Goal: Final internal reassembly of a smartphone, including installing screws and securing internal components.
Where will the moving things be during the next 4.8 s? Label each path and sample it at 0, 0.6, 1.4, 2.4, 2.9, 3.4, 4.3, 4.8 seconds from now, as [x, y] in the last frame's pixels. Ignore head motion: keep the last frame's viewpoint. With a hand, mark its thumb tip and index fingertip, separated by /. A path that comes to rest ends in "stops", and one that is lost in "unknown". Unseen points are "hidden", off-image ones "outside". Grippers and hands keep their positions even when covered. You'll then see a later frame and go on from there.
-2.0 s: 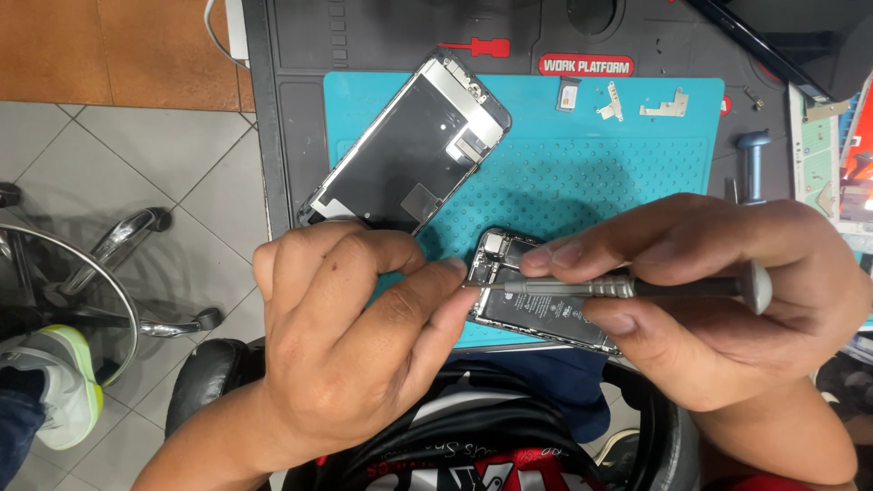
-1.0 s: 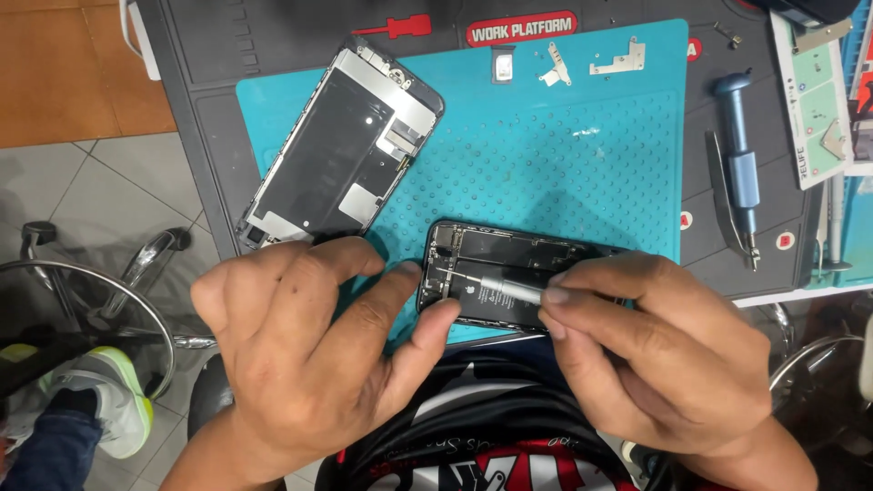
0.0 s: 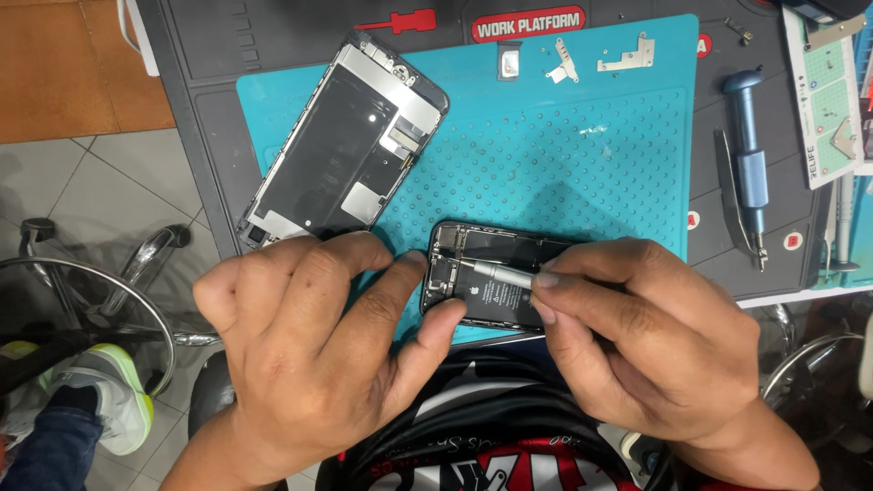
silver precision screwdriver with black grip: [518, 277] [519, 275] [536, 283] [484, 273] [692, 257] [595, 353] [527, 357] [519, 362]
open smartphone body with battery: [522, 277] [516, 276] [508, 274] [491, 275] [522, 287] [515, 284] [489, 266] [493, 265]
left hand: [463, 302]/[412, 264] [462, 308]/[412, 269] [462, 309]/[412, 271] [459, 309]/[412, 273] [453, 306]/[422, 279] [449, 309]/[431, 274] [441, 314]/[424, 273] [443, 314]/[423, 277]
right hand: [548, 296]/[549, 284] [531, 291]/[553, 270] [489, 294]/[540, 267] [488, 291]/[516, 274] [680, 302]/[713, 288] [555, 359]/[585, 330] [482, 329]/[502, 319] [473, 332]/[499, 329]

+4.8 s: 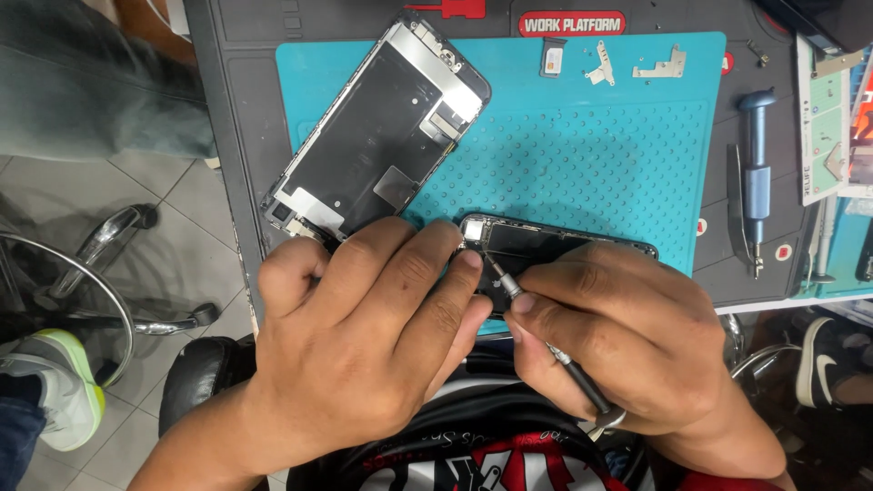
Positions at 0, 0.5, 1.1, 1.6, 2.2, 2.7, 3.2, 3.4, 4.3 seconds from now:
silver precision screwdriver with black grip: [557, 351] [551, 362] [556, 357] [558, 354] [577, 354] [565, 360] stops
left hand: [487, 300]/[463, 263] [488, 298]/[461, 270] [490, 297]/[459, 273] [489, 300]/[459, 282] [491, 301]/[471, 254] [492, 302]/[469, 254] [492, 301]/[461, 271] stops
right hand: [510, 320]/[536, 318] [510, 320]/[537, 324] [514, 328]/[540, 324] [515, 327]/[537, 320] [539, 338]/[556, 327] [524, 333]/[542, 328] stops

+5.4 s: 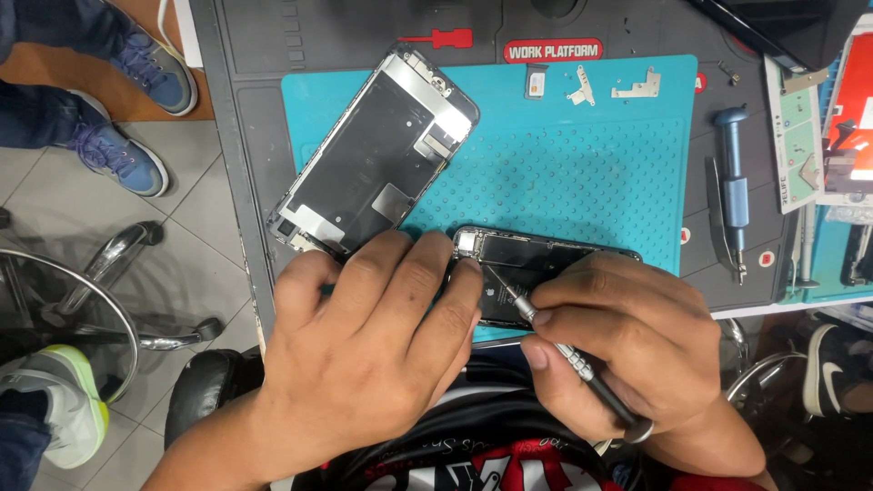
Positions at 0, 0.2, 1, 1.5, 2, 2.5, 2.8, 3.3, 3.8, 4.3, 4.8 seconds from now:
silver precision screwdriver with black grip: [566, 352] [564, 354] [540, 348] [537, 352] [536, 359] [555, 365] [641, 357] [669, 192] [655, 214] [646, 205] [644, 203]
left hand: [472, 300]/[465, 270] [457, 302]/[465, 265] [481, 316]/[449, 300] [480, 315]/[448, 300] [478, 314]/[447, 300] [484, 316]/[449, 302] [483, 315]/[447, 303] [485, 324]/[454, 301] [457, 296]/[438, 290] [463, 298]/[434, 296] [464, 300]/[436, 295]
right hand: [533, 341]/[545, 327] [531, 343]/[545, 329] [497, 323]/[511, 315] [496, 327]/[507, 318] [493, 330]/[506, 322] [511, 347]/[529, 333] [598, 350]/[640, 342] [642, 190]/[723, 193] [636, 215]/[703, 213] [618, 203]/[688, 207] [618, 200]/[684, 206]

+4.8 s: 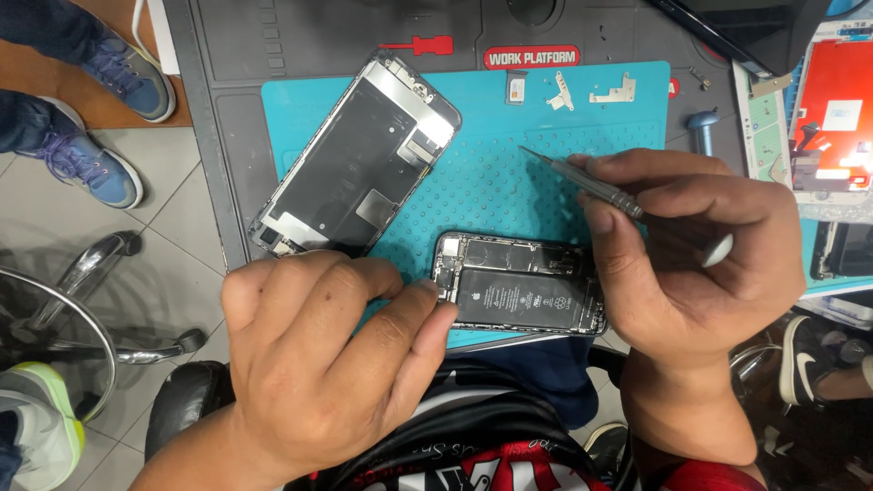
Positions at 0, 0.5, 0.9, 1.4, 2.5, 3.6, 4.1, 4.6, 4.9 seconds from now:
silver precision screwdriver with black grip: [625, 203] [632, 205] [611, 264] [538, 279] [471, 300] [435, 289] [756, 297] [707, 308] [708, 308]
open smartphone body with battery: [520, 282] [521, 283] [508, 285] [480, 291] [469, 289] [467, 285] [512, 288] [527, 285] [531, 285]
left hand: [452, 302]/[424, 298] [453, 302]/[421, 300] [456, 310]/[407, 312] [445, 311]/[404, 308] [445, 316]/[386, 332] [447, 318]/[391, 330] [456, 317]/[406, 316] [486, 325]/[441, 277] [476, 311]/[440, 280]
right hand: [600, 200]/[663, 205] [607, 206]/[676, 207] [587, 270]/[664, 247] [519, 296]/[570, 266] [486, 341]/[492, 324] [497, 356]/[507, 341] [860, 287]/[805, 266] [766, 309]/[822, 289] [760, 305]/[824, 285]

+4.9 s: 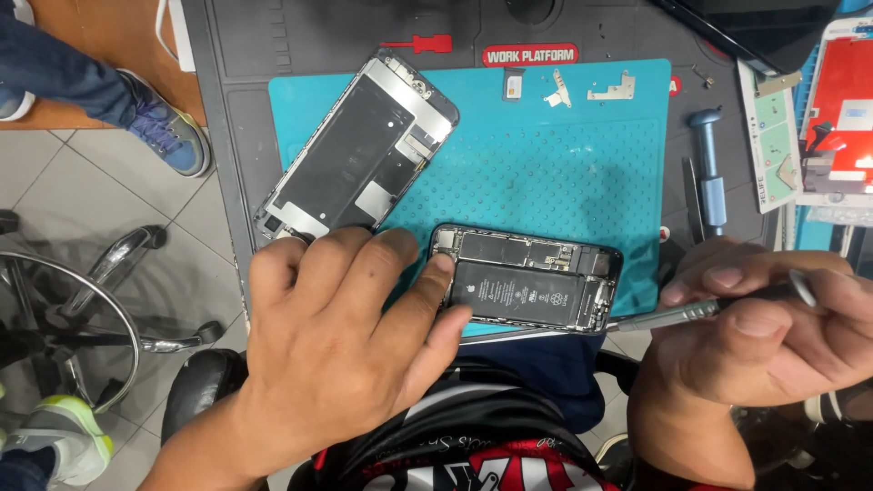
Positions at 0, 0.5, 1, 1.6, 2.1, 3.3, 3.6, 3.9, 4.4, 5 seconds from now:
silver precision screwdriver with black grip: [707, 308] [704, 306] [768, 304] [616, 96] [620, 88] [626, 121] [675, 143] [531, 241] [482, 247] [487, 245]
open smartphone body with battery: [522, 278] [524, 277] [527, 278] [524, 282] [523, 280] [523, 280] [518, 281] [503, 292] [480, 299] [482, 298]
small T-shaped metal bracket: [558, 94] [558, 94] [558, 94] [559, 100] [558, 95] [569, 134] [588, 168] [460, 250] [438, 256] [446, 253]
left hand: [468, 302]/[435, 271] [476, 314]/[443, 274] [483, 316]/[451, 264] [470, 321]/[443, 280] [467, 322]/[439, 283] [465, 322]/[433, 290] [463, 324]/[428, 297] [462, 323]/[424, 299] [453, 320]/[429, 276] [450, 319]/[438, 271]
right hand: [759, 307]/[825, 287] [758, 307]/[823, 285] [856, 298]/[864, 264] [579, 110]/[552, 55] [572, 109]/[562, 66] [598, 150]/[570, 118] [605, 179]/[609, 184] [485, 257]/[472, 251] [462, 246]/[444, 252] [488, 247]/[462, 249]

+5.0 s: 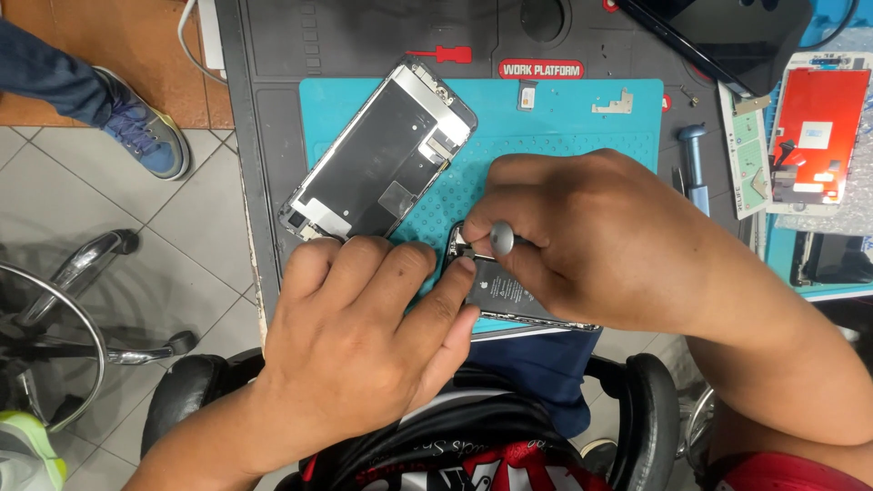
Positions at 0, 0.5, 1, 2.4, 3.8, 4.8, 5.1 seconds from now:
silver precision screwdriver with black grip: [505, 240] [513, 238] [526, 209] [587, 133] hidden [801, 222] [801, 222]
open smartphone body with battery: [505, 288] [508, 286] [525, 282] [549, 282] [554, 274] [546, 273] [539, 273]
small T-shaped metal bracket: [464, 248] [464, 248] hidden hidden [595, 127] stops
left hand: [474, 308]/[461, 263] [476, 305]/[461, 261] [477, 307]/[461, 261] [482, 322]/[464, 297] [509, 331]/[475, 259] [499, 338]/[472, 297] [490, 339]/[466, 301]
right hand: [505, 242]/[481, 244] [504, 240]/[467, 239] [483, 228]/[477, 214] [613, 150]/[569, 131] [731, 220]/[746, 187] [556, 344]/[588, 265] [539, 334]/[579, 267]

